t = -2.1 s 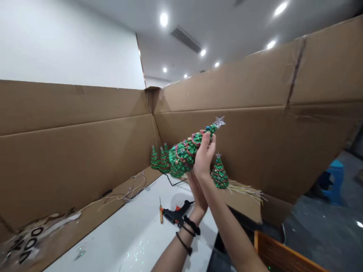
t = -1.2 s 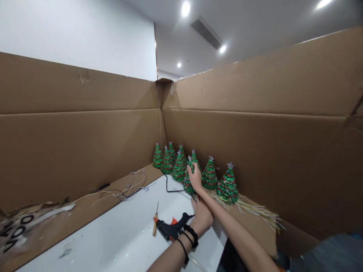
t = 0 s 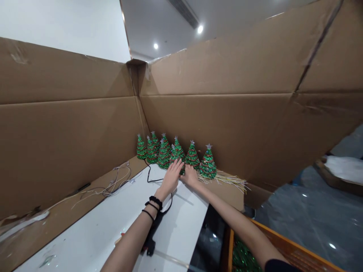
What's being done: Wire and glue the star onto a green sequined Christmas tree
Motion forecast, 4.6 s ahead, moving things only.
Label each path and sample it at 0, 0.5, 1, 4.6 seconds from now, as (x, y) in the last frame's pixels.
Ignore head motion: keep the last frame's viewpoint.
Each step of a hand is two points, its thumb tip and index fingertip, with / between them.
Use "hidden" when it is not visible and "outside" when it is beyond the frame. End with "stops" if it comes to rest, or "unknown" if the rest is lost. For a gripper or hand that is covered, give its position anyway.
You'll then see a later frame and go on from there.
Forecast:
left hand: (173, 176)/(183, 164) (172, 175)/(183, 168) (180, 175)/(184, 168) (201, 179)/(206, 170)
right hand: (179, 175)/(183, 166) (181, 175)/(182, 169) (202, 181)/(195, 178) (261, 243)/(273, 242)

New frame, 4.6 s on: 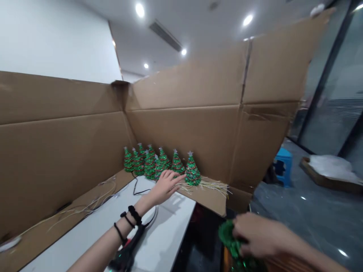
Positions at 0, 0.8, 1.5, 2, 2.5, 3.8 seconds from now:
green sequined Christmas tree: (237, 246) hidden outside outside stops
silver star with white wire: hidden hidden hidden hidden (101, 209) outside
left hand: (180, 188)/(185, 178) outside outside outside unknown
right hand: (230, 247)/(241, 243) outside outside outside (93, 209)/(98, 202) outside

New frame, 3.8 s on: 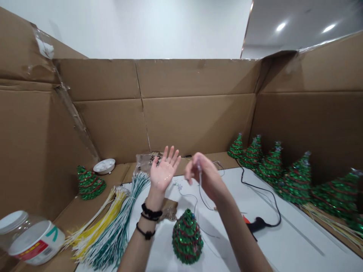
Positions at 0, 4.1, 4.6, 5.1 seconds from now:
right hand: (196, 157)/(190, 167) (165, 144)/(166, 141) (169, 142)/(171, 141) (187, 149)/(188, 143)

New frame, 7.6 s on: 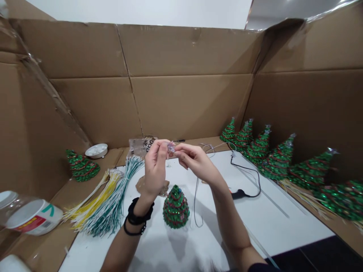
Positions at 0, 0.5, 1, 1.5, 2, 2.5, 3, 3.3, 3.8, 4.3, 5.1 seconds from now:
silver star with white wire: (171, 148) (156, 147) (86, 149) (57, 151) (103, 137) (145, 77) (161, 93) (188, 116) (198, 151) (186, 168) (185, 172)
left hand: (165, 144)/(173, 147) (148, 142)/(159, 142) (71, 146)/(83, 148) (57, 150)/(54, 144) (103, 129)/(109, 118) (141, 61)/(153, 50) (161, 83)/(169, 73) (189, 111)/(195, 106) (202, 150)/(204, 152) (191, 162)/(189, 169) (183, 179)/(181, 185)
right hand: (175, 152)/(172, 159) (173, 158)/(167, 163) (180, 169)/(174, 178) (174, 168)/(174, 178) (182, 165)/(177, 158) (171, 176)/(176, 187) (187, 207)/(183, 221) (185, 221)/(182, 221) (176, 180)/(181, 187) (177, 182)/(181, 190) (187, 174)/(181, 173)

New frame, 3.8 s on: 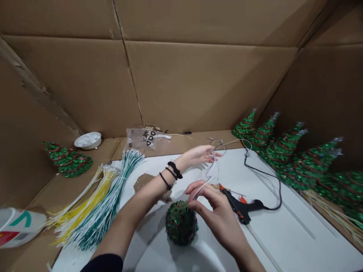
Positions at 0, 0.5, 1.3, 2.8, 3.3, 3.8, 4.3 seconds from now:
silver star with white wire: (213, 153) (198, 178) (200, 189) (233, 223) (225, 228) (232, 204) (235, 204)
left hand: (215, 148)/(218, 152) (204, 167)/(200, 175) (198, 201)/(194, 207) (212, 206)/(211, 204) (206, 198)/(203, 205) (221, 195)/(218, 211) (225, 205)/(219, 218)
right hand: (187, 199)/(193, 209) (188, 200)/(192, 212) (204, 194)/(193, 187) (197, 206)/(185, 201) (232, 223)/(220, 204) (241, 206)/(223, 206) (246, 204)/(234, 211)

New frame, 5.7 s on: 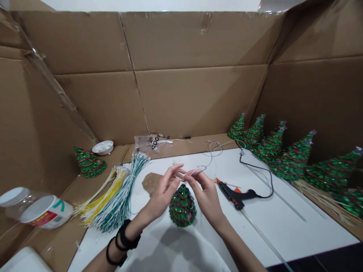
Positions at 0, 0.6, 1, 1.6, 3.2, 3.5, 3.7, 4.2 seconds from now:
green sequined Christmas tree: (183, 206) (182, 206) (182, 209) (173, 210) (151, 172) (156, 172) (156, 171) (149, 168)
silver star with white wire: (196, 171) (208, 150) (232, 159) (228, 176) hidden (145, 143) (135, 142) (126, 143)
left hand: (181, 180)/(184, 168) (191, 179)/(192, 171) (193, 176)/(194, 166) (189, 175)/(187, 158) (147, 145)/(151, 146) (147, 146)/(154, 149) (145, 142)/(150, 148) (135, 140)/(140, 143)
right hand: (188, 176)/(185, 180) (210, 147)/(185, 146) (193, 155)/(176, 154) (176, 152)/(160, 147) (175, 195)/(164, 188) (153, 198)/(155, 174) (156, 185)/(154, 179) (170, 201)/(174, 208)

